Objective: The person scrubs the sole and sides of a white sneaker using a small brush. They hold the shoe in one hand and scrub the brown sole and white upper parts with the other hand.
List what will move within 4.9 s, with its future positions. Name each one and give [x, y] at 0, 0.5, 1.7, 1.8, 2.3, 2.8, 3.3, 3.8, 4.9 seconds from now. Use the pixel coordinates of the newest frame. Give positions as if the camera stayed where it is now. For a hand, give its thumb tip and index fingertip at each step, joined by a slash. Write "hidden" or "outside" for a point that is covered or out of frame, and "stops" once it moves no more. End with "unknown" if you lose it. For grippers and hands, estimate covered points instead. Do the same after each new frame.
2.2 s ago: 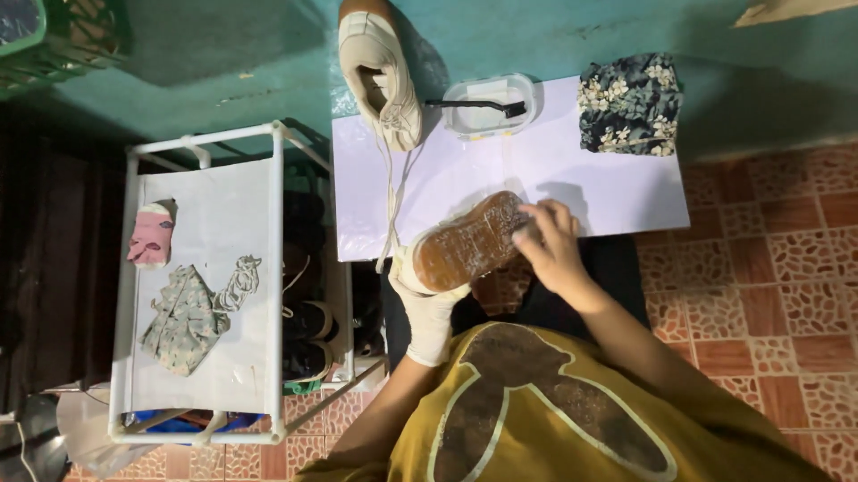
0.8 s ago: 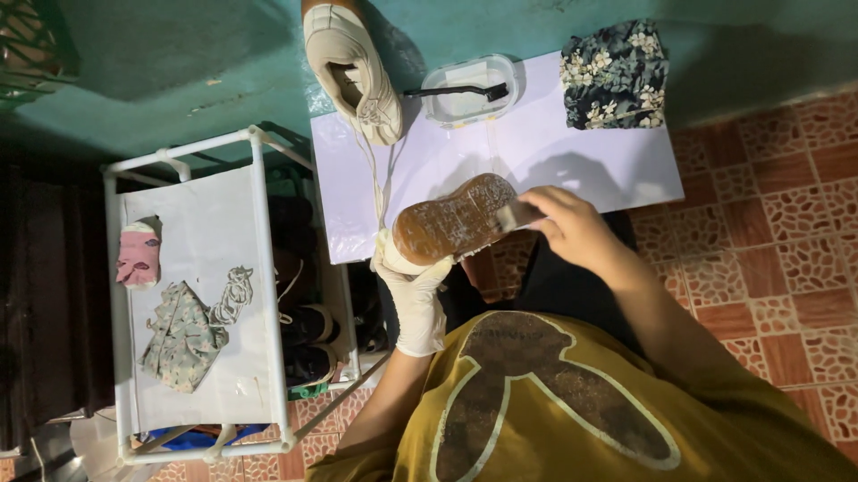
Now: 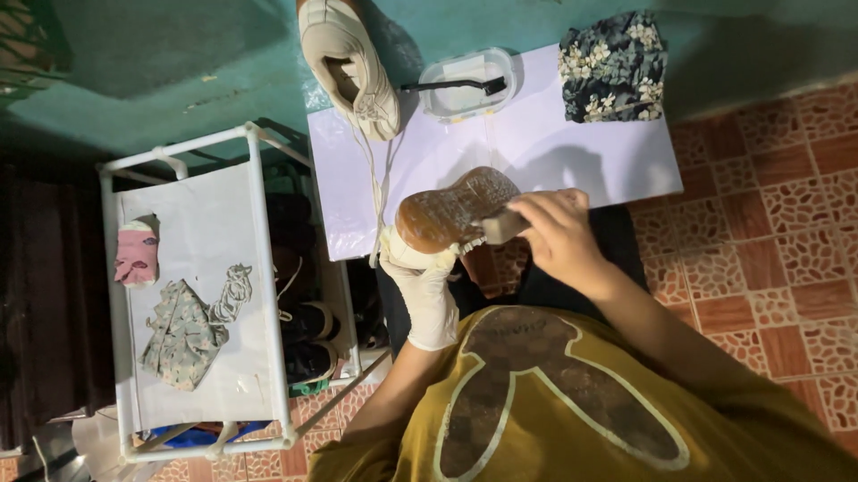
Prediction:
small wooden scrub brush: [505, 225] [509, 213] [472, 232] [491, 214] [486, 224] [503, 211] [501, 208] [500, 213] [515, 190]
left hand: [460, 245]/[392, 231] [473, 247]/[400, 230] [465, 232]/[404, 227] [470, 239]/[409, 232] [474, 239]/[414, 230] [483, 239]/[422, 230] [478, 238]/[417, 231] [467, 235]/[414, 228] [437, 241]/[403, 240]
right hand: [515, 228]/[508, 206] [521, 216]/[517, 196] [492, 231]/[480, 216] [509, 206]/[500, 193] [508, 218]/[492, 206] [519, 209]/[512, 192] [520, 205]/[508, 189] [521, 210]/[511, 194] [527, 192]/[521, 173]

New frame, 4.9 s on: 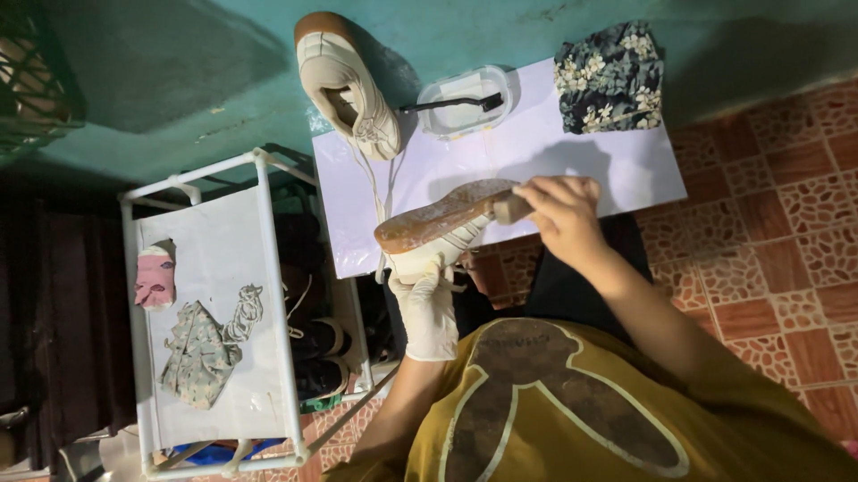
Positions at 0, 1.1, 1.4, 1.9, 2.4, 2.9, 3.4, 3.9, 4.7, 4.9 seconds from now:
small wooden scrub brush: [513, 206] [546, 166] [540, 181] [509, 210] [503, 218] [533, 193] [511, 215] [499, 233] [570, 184] [565, 187]
left hand: [438, 259]/[404, 259] [429, 257]/[396, 258] [433, 263]/[400, 265] [443, 265]/[407, 265] [448, 270]/[408, 267] [466, 264]/[411, 251] [464, 262]/[412, 251] [470, 264]/[414, 252] [395, 246]/[382, 224] [368, 238]/[371, 222]
right hand: [526, 208]/[519, 189] [552, 182]/[555, 153] [541, 193]/[538, 165] [519, 211]/[509, 191] [515, 218]/[505, 200] [539, 200]/[534, 175] [523, 209]/[511, 196] [509, 228]/[501, 213] [566, 193]/[577, 172] [566, 199]/[579, 172]

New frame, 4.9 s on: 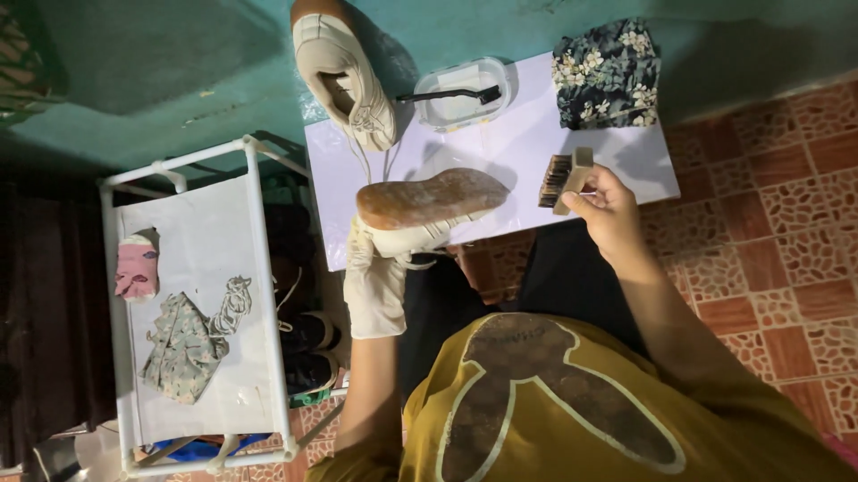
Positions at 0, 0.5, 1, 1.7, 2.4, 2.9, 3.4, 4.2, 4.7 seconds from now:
white sneaker with brown sole: [428, 210] [421, 212] [453, 243] [458, 239] [449, 251] [447, 252] [447, 258] [446, 261] [455, 254]
small wooden scrub brush: [564, 181] [564, 177] [562, 186] [515, 220] [516, 223] [526, 223] [509, 259] [511, 240] [533, 214]
left hand: [367, 228]/[369, 213] [355, 238]/[370, 230] [423, 212]/[429, 194] [440, 199]/[438, 187] [421, 233]/[420, 212] [419, 239]/[418, 219] [422, 247]/[423, 227] [427, 244]/[427, 228] [421, 219]/[427, 211]
right hand: [565, 193]/[578, 166] [564, 191]/[580, 164] [560, 201]/[573, 174] [517, 228]/[512, 202] [520, 234]/[514, 209] [535, 223]/[526, 208] [518, 256]/[508, 249] [521, 245]/[510, 224] [536, 225]/[537, 194]

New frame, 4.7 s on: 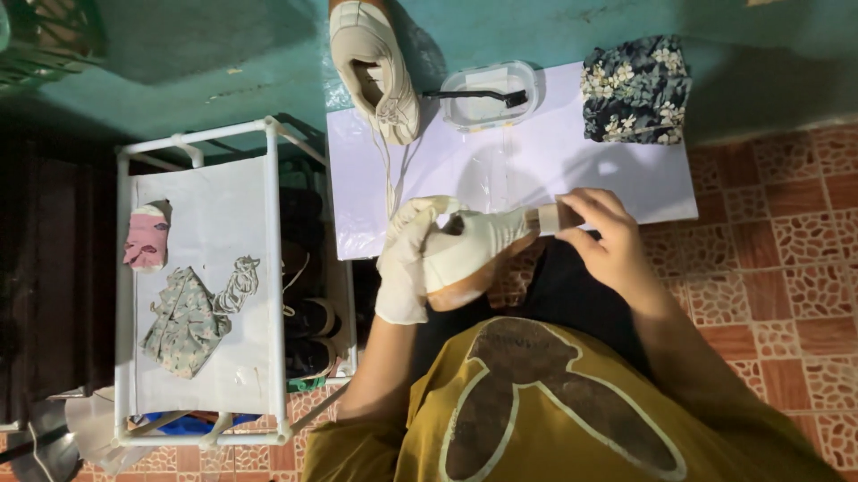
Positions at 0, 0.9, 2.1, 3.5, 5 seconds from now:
white sneaker with brown sole: [473, 250] [495, 252] [503, 264] [458, 261] [457, 259]
small wooden scrub brush: [552, 218] [503, 282] [522, 241] [511, 223] [526, 217]
left hand: [442, 212]/[449, 204] [450, 186]/[504, 188] [457, 205]/[492, 166] [396, 217]/[467, 175] [418, 217]/[426, 176]
right hand: [554, 230]/[559, 198] [513, 281]/[498, 262] [531, 255]/[530, 219] [518, 225]/[510, 203] [525, 231]/[524, 202]

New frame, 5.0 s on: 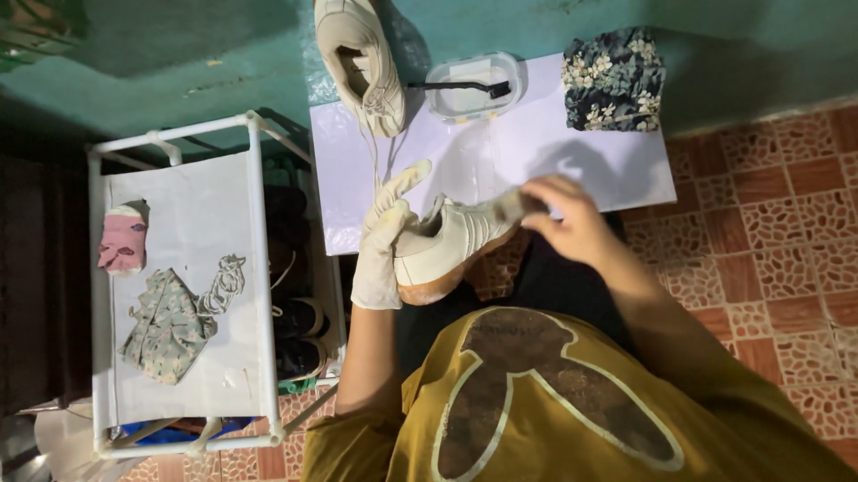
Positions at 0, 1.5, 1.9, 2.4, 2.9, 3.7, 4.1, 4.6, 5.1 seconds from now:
white sneaker with brown sole: [453, 245] [433, 193] [416, 204] [414, 211] [426, 210] [439, 219] [455, 221] stops
small wooden scrub brush: [516, 206] [497, 194] [497, 187] [508, 175] [491, 178] [466, 223] [480, 190] [490, 210] [517, 205]
left hand: [413, 205]/[419, 164] [377, 195]/[369, 172] [353, 226]/[355, 207] [378, 236]/[363, 221] [392, 241]/[371, 231] [425, 249]/[394, 219] [442, 251]/[411, 214] [449, 252]/[416, 210] [442, 273]/[413, 223]
right hand: [516, 220]/[514, 191] [498, 209]/[502, 176] [496, 199]/[497, 169] [507, 189]/[507, 160] [495, 189]/[488, 159] [472, 234]/[463, 202] [480, 204]/[476, 170] [493, 221]/[486, 187] [520, 211]/[517, 188]

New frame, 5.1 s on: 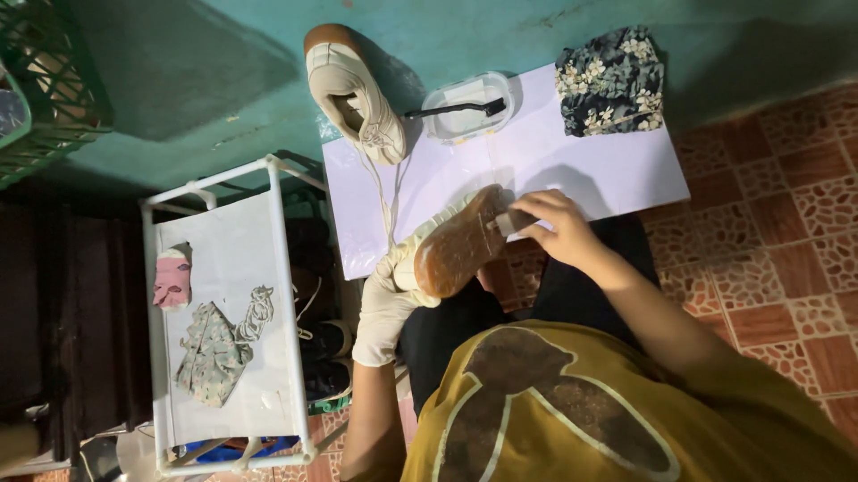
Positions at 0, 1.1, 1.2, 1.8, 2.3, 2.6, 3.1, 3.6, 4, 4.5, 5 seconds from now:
small wooden scrub brush: [513, 221] [504, 184] [505, 184] [480, 225] [481, 222] [486, 222] [496, 201] [494, 196] [486, 214] [502, 195] [505, 189]
left hand: [442, 295]/[414, 247] [440, 300]/[419, 251] [442, 299]/[423, 251] [447, 300]/[427, 251] [452, 300]/[432, 251] [449, 303]/[431, 254] [448, 310]/[432, 258] [447, 305]/[434, 253] [451, 306]/[439, 253] [442, 311]/[428, 259] [437, 310]/[423, 259]
right hand: [518, 227]/[511, 205] [510, 196]/[502, 170] [505, 196]/[503, 168] [470, 241]/[464, 211] [469, 239]/[466, 207] [475, 239]/[472, 208] [489, 220]/[497, 200] [489, 211]/[499, 194] [471, 234]/[481, 215] [493, 212]/[506, 197] [496, 202]/[510, 191]

